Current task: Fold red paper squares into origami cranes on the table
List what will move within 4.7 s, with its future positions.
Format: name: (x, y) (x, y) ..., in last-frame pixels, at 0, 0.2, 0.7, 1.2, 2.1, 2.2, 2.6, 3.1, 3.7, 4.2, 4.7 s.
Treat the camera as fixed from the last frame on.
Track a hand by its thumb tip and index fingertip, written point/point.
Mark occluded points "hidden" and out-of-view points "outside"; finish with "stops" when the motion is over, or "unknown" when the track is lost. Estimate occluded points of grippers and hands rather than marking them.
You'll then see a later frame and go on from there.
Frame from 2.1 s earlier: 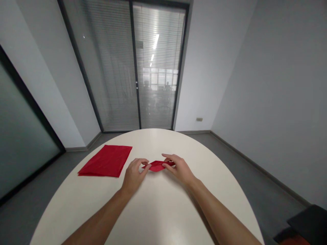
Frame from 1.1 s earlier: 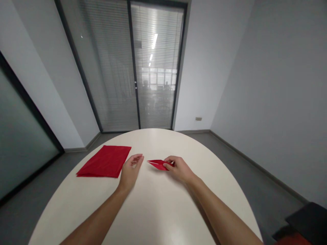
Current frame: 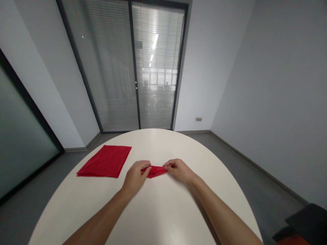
left hand: (149, 167)/(152, 165) (152, 172)/(156, 169) (150, 173)/(155, 170) (151, 174)/(154, 171) (151, 180)/(156, 169) (151, 181)/(155, 168) (147, 179)/(142, 168) (149, 182)/(153, 167) (152, 181)/(153, 169) (148, 178)/(152, 167) (151, 179)/(156, 169)
right hand: (165, 168)/(163, 170) (166, 169)/(163, 170) (164, 171)/(157, 171) (158, 171)/(156, 171) (153, 182)/(153, 168) (151, 182)/(155, 167) (151, 183)/(155, 167) (153, 182)/(155, 167) (159, 177)/(166, 165) (155, 179)/(156, 166) (157, 180)/(159, 166)

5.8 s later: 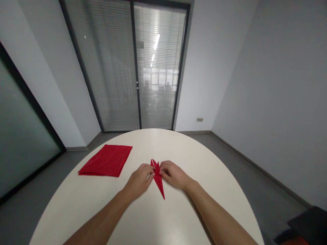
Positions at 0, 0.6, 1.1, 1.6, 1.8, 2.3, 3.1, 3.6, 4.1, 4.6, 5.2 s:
red origami paper crane: (158, 176) (157, 176) (157, 176) (157, 175) (157, 173) (155, 166) (156, 170) (156, 175) (157, 176) stops
left hand: (153, 174)/(156, 175) (152, 172)/(154, 162) (153, 174)/(156, 172) (151, 175)/(157, 169) (151, 174)/(157, 168) (149, 168)/(153, 165) (154, 166)/(153, 164) (154, 168)/(154, 166) stops
right hand: (161, 172)/(161, 175) (160, 171)/(156, 166) (160, 174)/(155, 170) (160, 171)/(159, 172) (161, 169)/(158, 170) (159, 172)/(155, 165) (157, 165)/(155, 164) (160, 168)/(155, 166) (158, 169)/(155, 164) (157, 168)/(155, 165) (156, 172)/(156, 161)

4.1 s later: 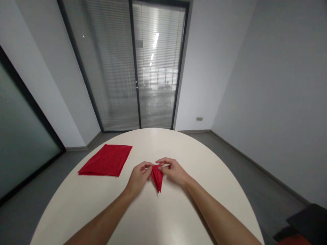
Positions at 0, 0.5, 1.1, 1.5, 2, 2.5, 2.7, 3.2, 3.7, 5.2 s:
red origami paper crane: (157, 176) (158, 176) (159, 174) (157, 170) (156, 171) (157, 169) (157, 167) (155, 165) (155, 163) (155, 162)
left hand: (154, 168)/(154, 167) (156, 168)/(154, 167) (154, 168)/(154, 167) (154, 168)/(152, 167) (153, 172)/(154, 169) (155, 170)/(155, 170) (156, 170)/(155, 170) (155, 167)/(154, 170) (155, 167)/(155, 167) (153, 166)/(149, 161)

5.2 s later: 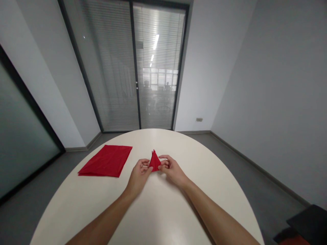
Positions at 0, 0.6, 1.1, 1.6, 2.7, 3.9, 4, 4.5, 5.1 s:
red origami paper crane: (155, 163) (155, 170) stops
left hand: (153, 167)/(150, 162) (153, 170)/(153, 170) (152, 174)/(154, 173) (154, 175)/(156, 176) (151, 176)/(152, 164) (153, 178)/(155, 176) (153, 177)/(155, 175) (152, 173)/(156, 172) (151, 171)/(154, 168)
right hand: (157, 168)/(158, 160) (157, 171)/(159, 173) (158, 172)/(157, 169) (157, 175)/(153, 169) (158, 175)/(158, 170) (158, 177)/(155, 177) (158, 176)/(155, 175) (159, 173)/(157, 171) (160, 171)/(156, 166)

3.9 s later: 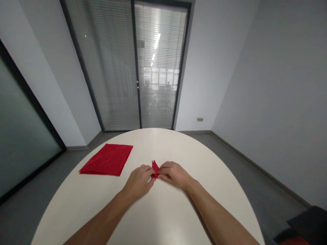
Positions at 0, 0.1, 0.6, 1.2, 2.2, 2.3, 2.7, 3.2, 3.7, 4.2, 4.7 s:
red origami paper crane: (155, 170) (155, 169) (157, 168) (157, 168) (155, 162) (156, 161) (156, 163) (156, 166) (156, 167) (156, 167) (157, 165)
left hand: (153, 177)/(156, 175) (153, 176)/(156, 175) (152, 172)/(156, 171) (151, 170)/(155, 167) (152, 167)/(151, 165) (153, 167)/(152, 165) (153, 166)/(152, 165) (152, 166)/(152, 164) (153, 165)/(152, 164) (154, 166)/(153, 166) (153, 165)/(152, 162)
right hand: (159, 177)/(156, 176) (159, 176)/(156, 175) (160, 172)/(157, 170) (161, 170)/(157, 165) (158, 164)/(164, 155) (157, 164)/(162, 157) (157, 166)/(160, 159) (160, 165)/(160, 164) (159, 165)/(159, 164) (158, 166)/(158, 162) (160, 163)/(160, 161)

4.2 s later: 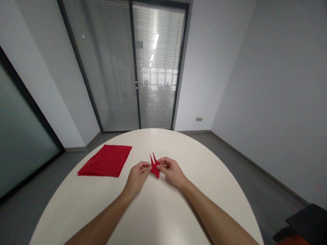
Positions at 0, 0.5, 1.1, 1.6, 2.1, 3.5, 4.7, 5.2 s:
right hand: (157, 167)/(157, 163) (159, 164)/(159, 162) (158, 164)/(158, 163) (157, 167)/(157, 164) (160, 170)/(157, 161) (157, 168)/(157, 164) (161, 166)/(155, 160) (162, 161)/(158, 155)

